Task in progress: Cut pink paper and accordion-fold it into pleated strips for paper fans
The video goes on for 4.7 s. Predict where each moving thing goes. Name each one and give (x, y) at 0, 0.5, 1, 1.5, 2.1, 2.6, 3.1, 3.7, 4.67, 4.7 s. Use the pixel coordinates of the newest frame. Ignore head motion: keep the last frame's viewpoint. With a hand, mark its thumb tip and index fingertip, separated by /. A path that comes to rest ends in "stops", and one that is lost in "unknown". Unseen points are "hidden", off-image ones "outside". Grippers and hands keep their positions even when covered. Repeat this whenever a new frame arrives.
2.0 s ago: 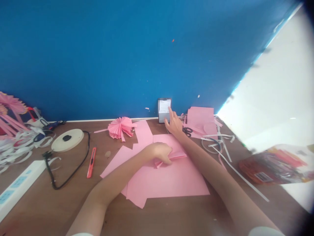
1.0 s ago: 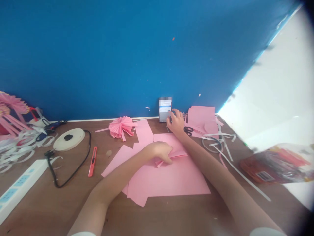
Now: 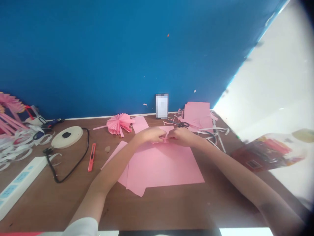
left hand: (163, 141)/(160, 141) (161, 141)/(161, 142) (158, 139)/(159, 142) (156, 140)/(161, 139) (162, 140)/(162, 141) (162, 143)/(162, 140) (161, 141)/(162, 141) (160, 142)/(160, 142) (157, 143)/(161, 141) (158, 143)/(161, 141)
right hand: (169, 139)/(172, 142) (175, 139)/(176, 143) (179, 139)/(175, 141) (177, 137)/(174, 139) (177, 140)/(171, 140) (176, 137)/(172, 137) (173, 140)/(174, 142) (177, 139)/(171, 140) (176, 143)/(168, 142) (176, 143)/(168, 143)

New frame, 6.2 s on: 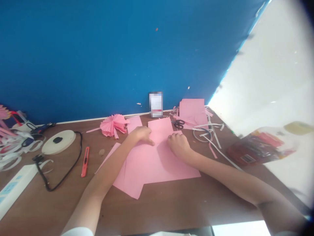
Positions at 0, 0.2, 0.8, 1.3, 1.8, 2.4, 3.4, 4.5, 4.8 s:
pink accordion-folded paper strip: (161, 130) (161, 131) (161, 130) (162, 130) (162, 129) (163, 116) (166, 125) (169, 128) (168, 128)
left hand: (154, 146)/(148, 138) (150, 145)/(147, 138) (154, 146)/(153, 142) (157, 143)/(156, 142) (157, 135)/(160, 132) (166, 127)/(167, 122) (163, 132)/(169, 128) (166, 138)/(163, 137) (165, 135)/(163, 135)
right hand: (176, 142)/(174, 143) (176, 140)/(172, 139) (174, 138)/(171, 139) (176, 138)/(173, 139) (173, 135)/(171, 136) (167, 130)/(166, 128) (172, 131)/(173, 131) (180, 135)/(177, 137) (180, 134)/(178, 136)

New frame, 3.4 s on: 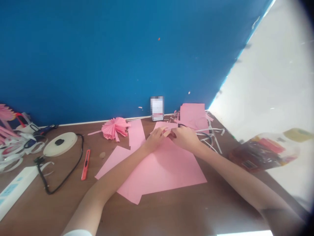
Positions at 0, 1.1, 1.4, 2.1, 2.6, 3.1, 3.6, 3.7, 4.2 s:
left hand: (163, 135)/(170, 132) (167, 142)/(163, 141) (165, 138)/(163, 139) (166, 140)/(164, 139) (165, 140)/(165, 139) stops
right hand: (172, 135)/(174, 135) (180, 139)/(177, 141) (181, 138)/(179, 140) (176, 136)/(177, 137) (176, 137)/(174, 137) (175, 137)/(171, 136) (171, 137)/(172, 139) stops

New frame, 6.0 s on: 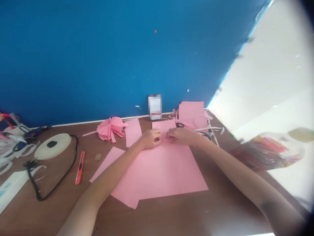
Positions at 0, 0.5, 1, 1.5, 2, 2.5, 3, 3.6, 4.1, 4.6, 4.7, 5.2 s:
pink accordion-folded paper strip: (164, 130) (164, 130) (164, 130) (164, 130) (164, 130) (167, 132) (167, 126) (166, 126) (165, 124) (163, 122) (164, 123) (163, 127)
left hand: (160, 139)/(158, 141) (160, 139)/(157, 141) (159, 139)/(156, 143) (160, 139)/(157, 143) (161, 139)/(157, 142) (159, 135)/(154, 141) (161, 137)/(159, 137) (158, 133)/(160, 129) (157, 131)/(160, 130) (157, 131)/(158, 133) (158, 132)/(159, 133) (161, 134)/(163, 133)
right hand: (173, 140)/(171, 140) (167, 141)/(166, 143) (164, 138)/(165, 140) (171, 140)/(169, 141) (173, 140)/(171, 140) (165, 142)/(168, 142) (164, 132)/(169, 136) (166, 131)/(163, 133) (186, 118)/(185, 114) (169, 131)/(169, 130) stops

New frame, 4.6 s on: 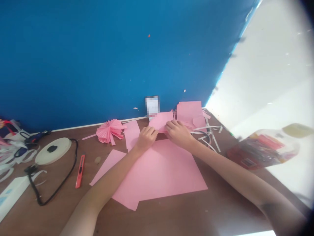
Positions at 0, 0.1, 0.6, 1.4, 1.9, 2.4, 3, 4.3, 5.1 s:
left hand: (156, 133)/(156, 134) (157, 133)/(158, 135) (159, 135)/(162, 134) (157, 134)/(161, 132) (160, 135)/(163, 133) (162, 137)/(162, 134) (159, 134)/(161, 134) (158, 134)/(158, 135) (149, 130)/(155, 126)
right hand: (167, 132)/(168, 131) (167, 132)/(167, 132) (168, 132)/(167, 133) (168, 131)/(164, 131) (167, 130)/(166, 132) (166, 130)/(167, 132) (166, 130)/(167, 132) (169, 135)/(166, 136) (174, 131)/(168, 128)

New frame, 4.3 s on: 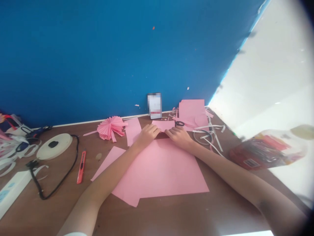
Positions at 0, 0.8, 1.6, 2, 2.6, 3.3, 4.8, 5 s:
left hand: (160, 132)/(160, 133) (151, 128)/(157, 124) (153, 128)/(157, 126) (154, 128)/(157, 125) (155, 128)/(156, 125) (155, 129)/(157, 126) (161, 134)/(163, 134) (160, 134)/(163, 132)
right hand: (171, 133)/(168, 134) (177, 129)/(170, 126) (178, 125)/(175, 122) (177, 125)/(175, 124) (173, 126)/(170, 125) (173, 127)/(170, 124) (169, 134)/(166, 134) (171, 131)/(168, 132)

